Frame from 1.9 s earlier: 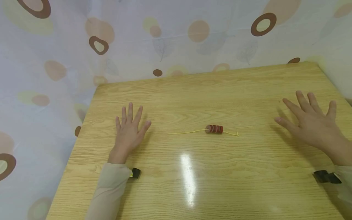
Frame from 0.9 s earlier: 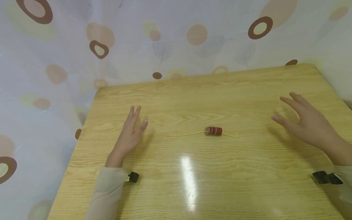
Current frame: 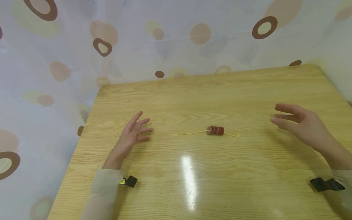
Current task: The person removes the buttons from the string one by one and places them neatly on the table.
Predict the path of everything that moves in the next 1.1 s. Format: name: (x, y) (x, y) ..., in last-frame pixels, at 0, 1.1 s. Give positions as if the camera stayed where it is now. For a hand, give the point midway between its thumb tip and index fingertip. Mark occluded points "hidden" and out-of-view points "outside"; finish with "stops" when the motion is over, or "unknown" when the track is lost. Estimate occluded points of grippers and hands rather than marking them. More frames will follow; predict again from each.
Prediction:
left hand: (148, 116) (172, 120)
right hand: (275, 113) (261, 121)

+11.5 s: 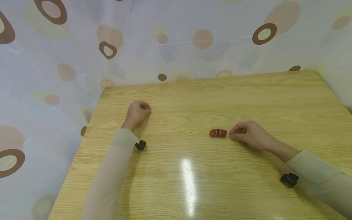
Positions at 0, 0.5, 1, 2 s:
left hand: (155, 109) (155, 109) (155, 109) (169, 111)

